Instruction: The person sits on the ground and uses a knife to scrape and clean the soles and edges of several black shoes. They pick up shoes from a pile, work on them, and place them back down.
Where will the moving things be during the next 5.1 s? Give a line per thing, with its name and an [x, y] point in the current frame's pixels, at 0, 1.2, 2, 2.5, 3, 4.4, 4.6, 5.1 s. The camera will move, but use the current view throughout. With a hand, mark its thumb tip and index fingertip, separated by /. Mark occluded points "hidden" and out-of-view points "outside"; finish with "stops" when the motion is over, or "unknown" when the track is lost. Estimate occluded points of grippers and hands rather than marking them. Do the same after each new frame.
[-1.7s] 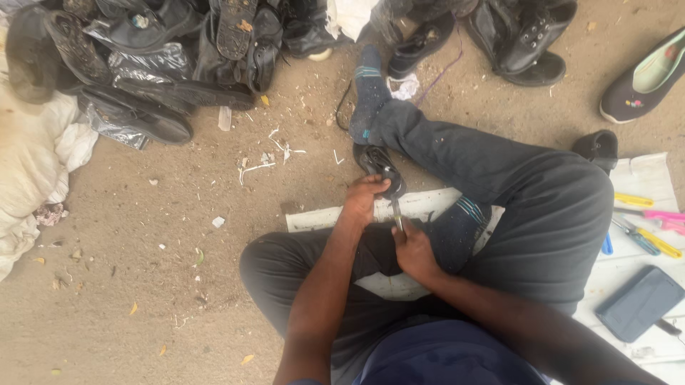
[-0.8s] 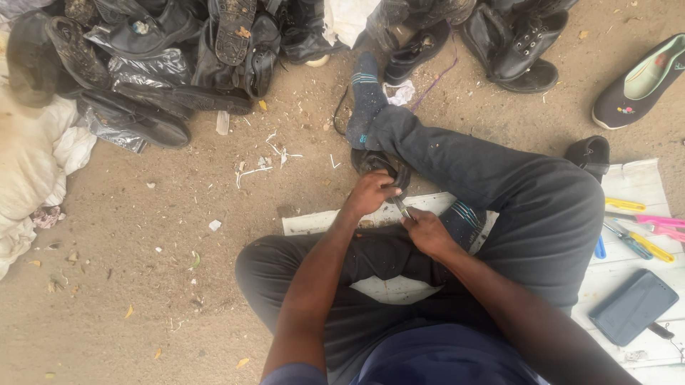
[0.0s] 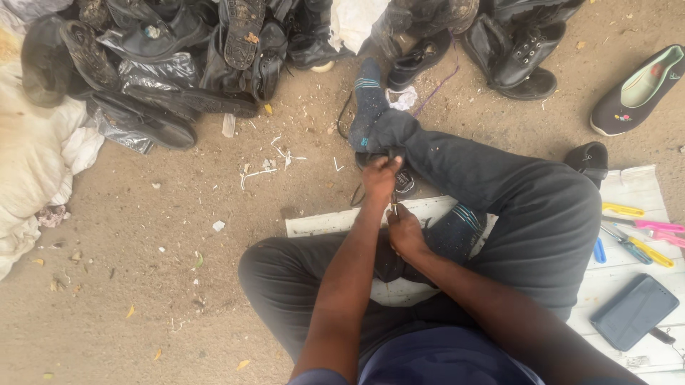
knife with yellow handle: [394, 206] [383, 204] [384, 203] [388, 213] [378, 240] [361, 220] [382, 198] [346, 161]
small black shoe: [390, 174] [362, 173] [351, 162] [358, 174] [357, 173] [348, 182] [353, 187] [355, 191]
left hand: [400, 159]/[397, 165] [359, 169]/[360, 167] [348, 159]/[344, 159] [351, 156]/[352, 158] [333, 159]/[337, 158] [344, 179]/[335, 166] [350, 168]/[341, 165] [347, 172]/[343, 171]
right hand: [389, 213]/[387, 212] [382, 211]/[383, 198] [382, 209]/[381, 200] [392, 220]/[398, 230] [387, 254]/[387, 238] [374, 239]/[373, 219] [388, 214]/[390, 197] [361, 177]/[358, 164]

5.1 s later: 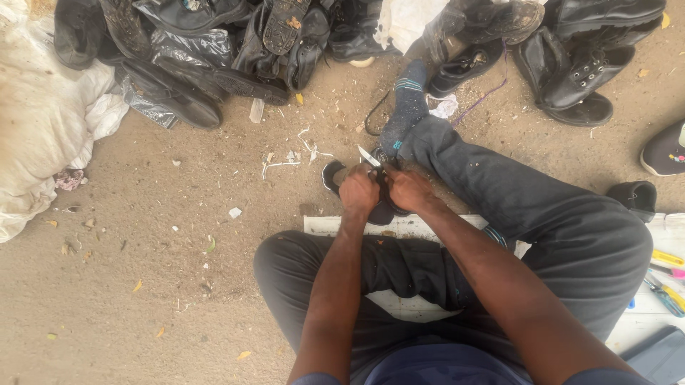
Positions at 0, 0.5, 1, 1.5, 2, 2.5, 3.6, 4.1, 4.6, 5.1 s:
knife with yellow handle: [374, 161] [383, 182] [381, 182] [388, 200] [422, 186] [410, 188] [417, 180] outside [422, 186] [407, 202]
small black shoe: [379, 192] [380, 184] [383, 187] [387, 190] [374, 183] [383, 185] [396, 192] [388, 180] outside hidden
black shoe with loose lace: [305, 56] [305, 56] [305, 56] [305, 56] [305, 56] [305, 56] [305, 56] [305, 56] [305, 56] [298, 39]
left hand: [373, 173]/[369, 171] [368, 171]/[361, 170] [369, 178]/[361, 174] [377, 199]/[369, 193] [339, 182]/[334, 185] [390, 191]/[382, 187] [413, 232]/[412, 218] [381, 187]/[375, 189] [33, 118]/[36, 122] [299, 74]/[285, 75]
right hand: [388, 180]/[385, 166] [391, 198]/[387, 183] [399, 202]/[396, 188] [407, 210]/[394, 196] [416, 204]/[433, 198] [402, 205]/[403, 209] [415, 204]/[428, 207] [509, 140]/[512, 140] [424, 211]/[424, 214] [418, 217]/[426, 217]

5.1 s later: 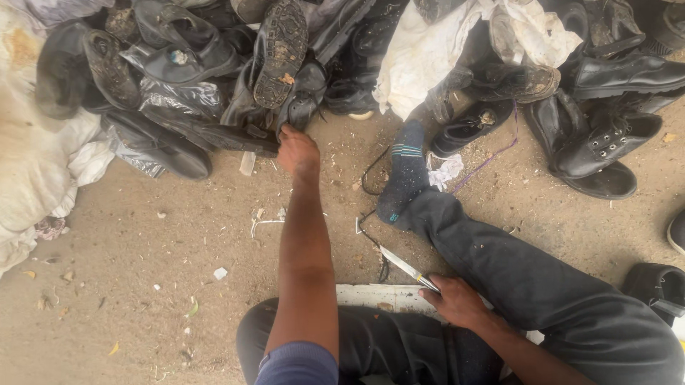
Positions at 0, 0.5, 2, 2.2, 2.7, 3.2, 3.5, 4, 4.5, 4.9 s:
knife with yellow handle: [410, 271] [418, 256] [373, 262] [367, 256] [373, 264] [378, 268] [378, 269] [398, 286] [402, 296] [401, 299]
black shoe with loose lace: [302, 102] [347, 242] [360, 238] [360, 235] [360, 239] [362, 238] [365, 241] [385, 233] [392, 239] [392, 245]
left hand: [304, 130]/[290, 130] [340, 264]/[334, 256] [353, 257]/[354, 253] [354, 256]/[355, 250] [351, 252]/[351, 245] [355, 253]/[353, 245] [364, 259]/[363, 251] [392, 260]/[392, 254] [406, 265]/[405, 257] [395, 277]/[397, 269]
right hand: [420, 290]/[431, 289] [422, 279]/[427, 275] [388, 286]/[390, 266] [382, 280]/[384, 261] [384, 280]/[384, 266] [378, 280]/[379, 277] [378, 278]/[379, 270] [398, 304]/[397, 301] [399, 313]/[395, 307] [400, 311]/[395, 310]

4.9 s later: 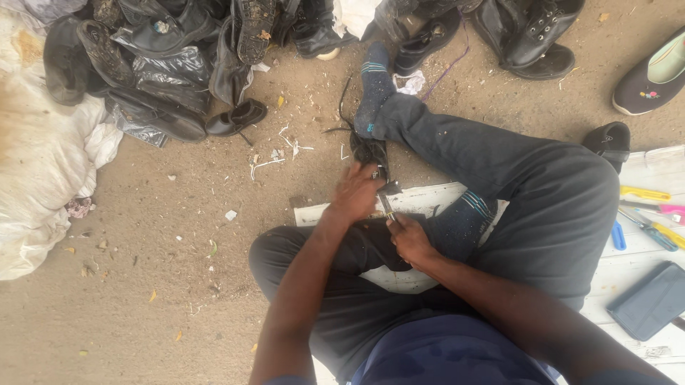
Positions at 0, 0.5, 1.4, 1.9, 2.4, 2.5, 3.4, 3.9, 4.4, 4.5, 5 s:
knife with yellow handle: [387, 210] [393, 197] [414, 204] [390, 203] [397, 164] [384, 171] [418, 172] [443, 172] [395, 181] [390, 177] [378, 179]
black shoe with loose lace: [369, 157] [376, 150] [390, 159] [390, 164] [377, 166] [374, 165] [385, 170] [350, 176] [353, 171] [353, 172] [353, 163]
left hand: [379, 191]/[379, 184] [397, 177]/[390, 173] [388, 163]/[389, 160] [387, 155]/[386, 153] [357, 170]/[364, 167] [355, 169]/[361, 167] [372, 192]/[382, 185] [381, 160]/[380, 157] [375, 157]/[373, 156] [374, 157]/[372, 156] [365, 153]/[366, 154]
right hand: [388, 219]/[384, 221] [393, 213]/[390, 219] [412, 219]/[415, 211] [381, 207]/[384, 202] [405, 187]/[413, 185] [399, 184]/[404, 179] [540, 82]/[540, 82] [437, 195]/[443, 187] [400, 190]/[399, 194] [394, 184]/[392, 190] [379, 185]/[378, 190]

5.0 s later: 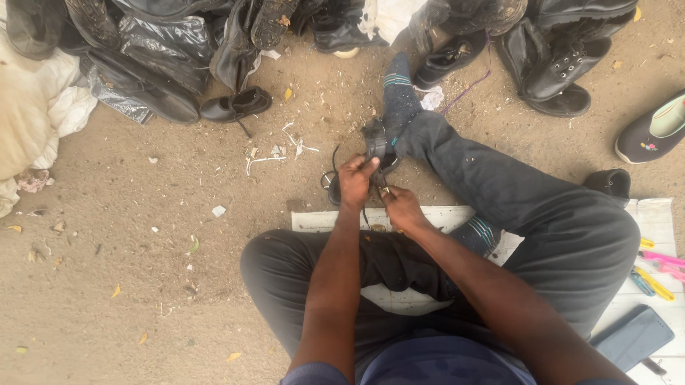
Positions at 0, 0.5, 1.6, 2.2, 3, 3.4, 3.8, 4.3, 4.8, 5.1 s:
knife with yellow handle: [384, 189] [374, 218] [385, 196] [384, 222] [395, 190] [368, 150] [372, 171] [375, 205] [597, 132] outside
black shoe with loose lace: [362, 171] [356, 168] [362, 170] [375, 174] [371, 186] [370, 186] [367, 187] [339, 192] [389, 188] [385, 186]
left hand: [375, 162]/[376, 163] [349, 154]/[349, 153] [373, 157]/[356, 169] [360, 144]/[360, 161] [341, 162]/[331, 141] [367, 162]/[359, 159] [366, 164]/[361, 160] [336, 160]/[330, 157] [323, 180]/[321, 176] [382, 196]/[366, 194]
right hand: [385, 196]/[382, 201] [373, 221]/[371, 224] [387, 209]/[384, 216] [383, 227]/[378, 236] [398, 206]/[400, 187] [379, 166]/[379, 155] [381, 181]/[379, 174] [385, 217]/[385, 209] [482, 167]/[487, 158] [507, 124]/[510, 118]

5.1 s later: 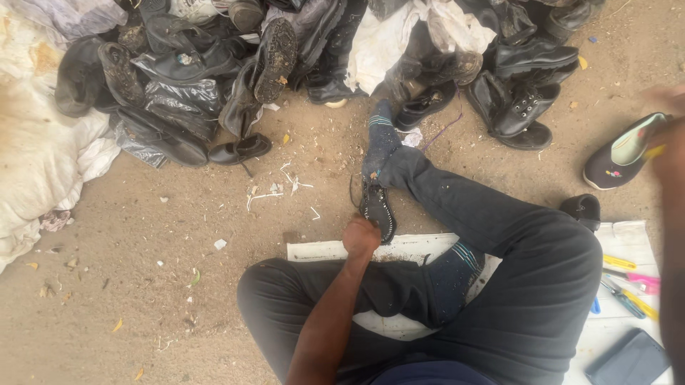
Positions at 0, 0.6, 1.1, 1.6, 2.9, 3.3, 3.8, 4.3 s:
knife with yellow handle: [655, 152] [394, 210] [389, 219] [438, 172] [509, 82] [342, 196] [399, 225] [386, 246]
black shoe with loose lace: [377, 212] outside hidden hidden hidden hidden hidden hidden
small black shoe with strap: [240, 150] [240, 150] [236, 146] [418, 193] [603, 211] stops
black shoe with metal eyelets: [526, 110] [526, 110] [526, 110] [526, 110] [487, 129] [335, 220] [319, 222] [303, 232]
worn black shoe: [529, 137] [529, 137] [529, 137] [529, 137] [500, 141] [386, 188] [330, 212] [330, 212]
left hand: [375, 221]/[360, 221] [104, 146]/[117, 143] [269, 146]/[254, 153] [428, 234]/[421, 216] [343, 219]/[337, 207] [312, 214]/[321, 209] [304, 226]/[302, 208] [361, 244]/[328, 211]
right hand: [475, 150]/[479, 145] [399, 233]/[404, 221] [396, 237]/[399, 226] [419, 193]/[427, 181] [502, 122]/[507, 119] [350, 212]/[353, 205] [397, 251]/[400, 246] [384, 249]/[380, 249]

